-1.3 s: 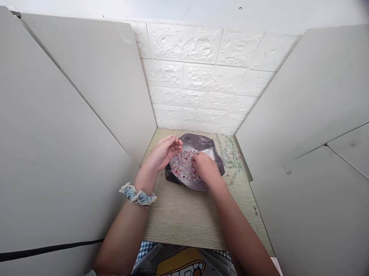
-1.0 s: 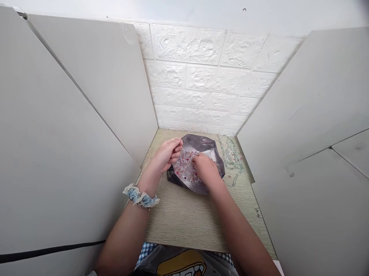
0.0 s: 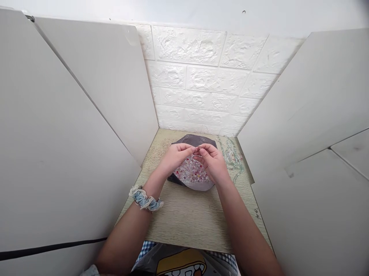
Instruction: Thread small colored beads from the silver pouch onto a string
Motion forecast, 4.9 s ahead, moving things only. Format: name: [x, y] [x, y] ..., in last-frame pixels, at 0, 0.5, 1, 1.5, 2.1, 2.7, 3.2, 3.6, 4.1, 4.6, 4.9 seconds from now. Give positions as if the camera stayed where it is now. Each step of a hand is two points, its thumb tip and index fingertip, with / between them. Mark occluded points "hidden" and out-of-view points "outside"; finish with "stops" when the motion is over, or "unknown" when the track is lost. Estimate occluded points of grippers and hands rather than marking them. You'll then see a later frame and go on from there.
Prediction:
thin clear beading string: [194, 149] [195, 150] [194, 150] [194, 150] [195, 152] [196, 152] [187, 144] stops
left hand: [198, 148]/[196, 153] [198, 150]/[198, 154] [198, 150]/[198, 155] [197, 150]/[197, 154] [197, 150]/[196, 156] [198, 151]/[196, 157] [188, 143]/[189, 147] stops
right hand: [201, 149]/[200, 148] [200, 150]/[199, 148] [199, 150]/[197, 148] [199, 150]/[197, 148] [199, 153]/[197, 157] [202, 151]/[196, 151] [193, 163]/[190, 167] [191, 163]/[190, 166] [198, 164]/[196, 167] [197, 164]/[191, 164] [195, 164]/[190, 164]

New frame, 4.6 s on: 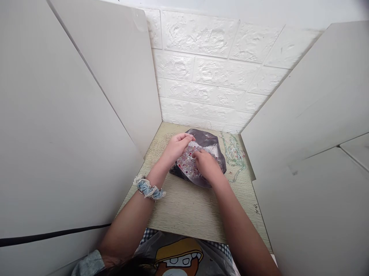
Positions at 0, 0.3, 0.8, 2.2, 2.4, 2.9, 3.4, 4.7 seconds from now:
thin clear beading string: [193, 139] [193, 139] [193, 138] [198, 144] [198, 144] [198, 143] [197, 143] [201, 145]
left hand: [193, 137]/[194, 143] [193, 137]/[194, 142] [193, 137]/[194, 142] [201, 144]/[200, 148] [201, 144]/[200, 148] [200, 143]/[200, 148] [201, 143]/[198, 150] [203, 147]/[199, 153]
right hand: [199, 158]/[193, 158] [197, 158]/[192, 159] [197, 157]/[192, 157] [204, 143]/[202, 142] [204, 144]/[203, 142] [201, 145]/[202, 143] [200, 146]/[200, 146] [207, 143]/[204, 144]

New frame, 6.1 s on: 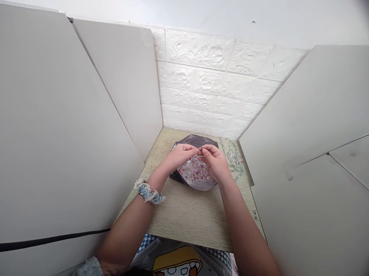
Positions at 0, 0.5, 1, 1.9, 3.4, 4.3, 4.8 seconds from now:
thin clear beading string: [198, 150] [198, 148] [192, 154] [194, 150] [191, 146] [190, 156] [191, 156]
left hand: [201, 151]/[200, 156] [196, 146]/[197, 149] [192, 144]/[193, 147] [193, 145]/[194, 148] [189, 141]/[193, 142] [193, 145]/[195, 147] [192, 144]/[194, 146]
right hand: [203, 150]/[202, 149] [204, 149]/[202, 148] [194, 157]/[192, 155] [201, 152]/[196, 151] [206, 165]/[204, 170] [195, 158]/[192, 158] [195, 157]/[192, 159]

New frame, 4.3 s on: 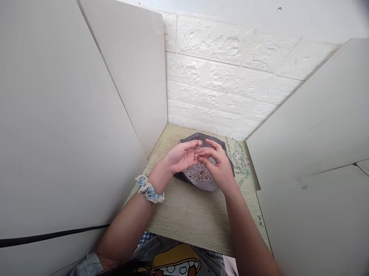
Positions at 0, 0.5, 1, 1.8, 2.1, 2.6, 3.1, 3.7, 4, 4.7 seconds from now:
thin clear beading string: [197, 156] [198, 155] [203, 148] [206, 150] [205, 150] [206, 151] [209, 151] [217, 157] [217, 157] [204, 153]
left hand: [200, 144]/[202, 146] [199, 143]/[201, 146] [205, 147]/[205, 152] [208, 149]/[208, 155] [208, 149]/[208, 155] [210, 150]/[206, 158] [206, 144]/[216, 154] [205, 145]/[217, 158] [204, 144]/[216, 158] [203, 143]/[208, 155]
right hand: [202, 158]/[199, 157] [202, 157]/[198, 158] [214, 149]/[212, 148] [211, 149]/[210, 148] [209, 149]/[209, 148] [210, 151]/[207, 152] [214, 152]/[208, 151] [229, 146]/[227, 149] [232, 146]/[232, 148] [268, 138]/[263, 140]

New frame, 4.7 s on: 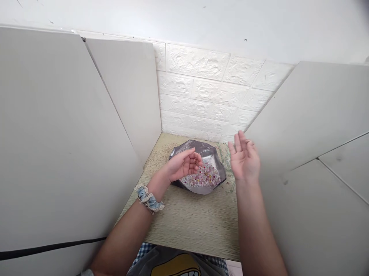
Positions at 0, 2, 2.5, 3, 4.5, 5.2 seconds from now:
thin clear beading string: [196, 158] hidden hidden hidden [201, 156] [192, 149]
left hand: [195, 149]/[200, 160] [215, 180]/[226, 178] [205, 156]/[218, 158] [190, 143]/[198, 140] [203, 155]/[202, 158] [193, 152]/[189, 154]

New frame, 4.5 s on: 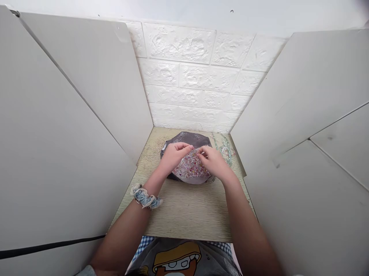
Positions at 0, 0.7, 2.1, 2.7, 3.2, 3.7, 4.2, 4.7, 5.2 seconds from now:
thin clear beading string: [192, 149] [182, 142] [191, 148] [190, 148] [189, 148] [190, 149] [191, 150] [190, 148] [188, 146]
left hand: [194, 147]/[194, 150] [183, 144]/[179, 147] [194, 148]/[194, 153] [192, 149]/[190, 156] [192, 147]/[192, 157] [193, 147]/[193, 156] [192, 148]/[191, 156] [191, 146]/[191, 153] [189, 145]/[189, 151]
right hand: [201, 155]/[198, 158] [203, 171]/[200, 174] [197, 146]/[193, 146] [194, 147]/[190, 147] [192, 149]/[188, 149] [193, 151]/[192, 154] [194, 155]/[191, 157] [193, 167]/[193, 174] [193, 165]/[192, 170]

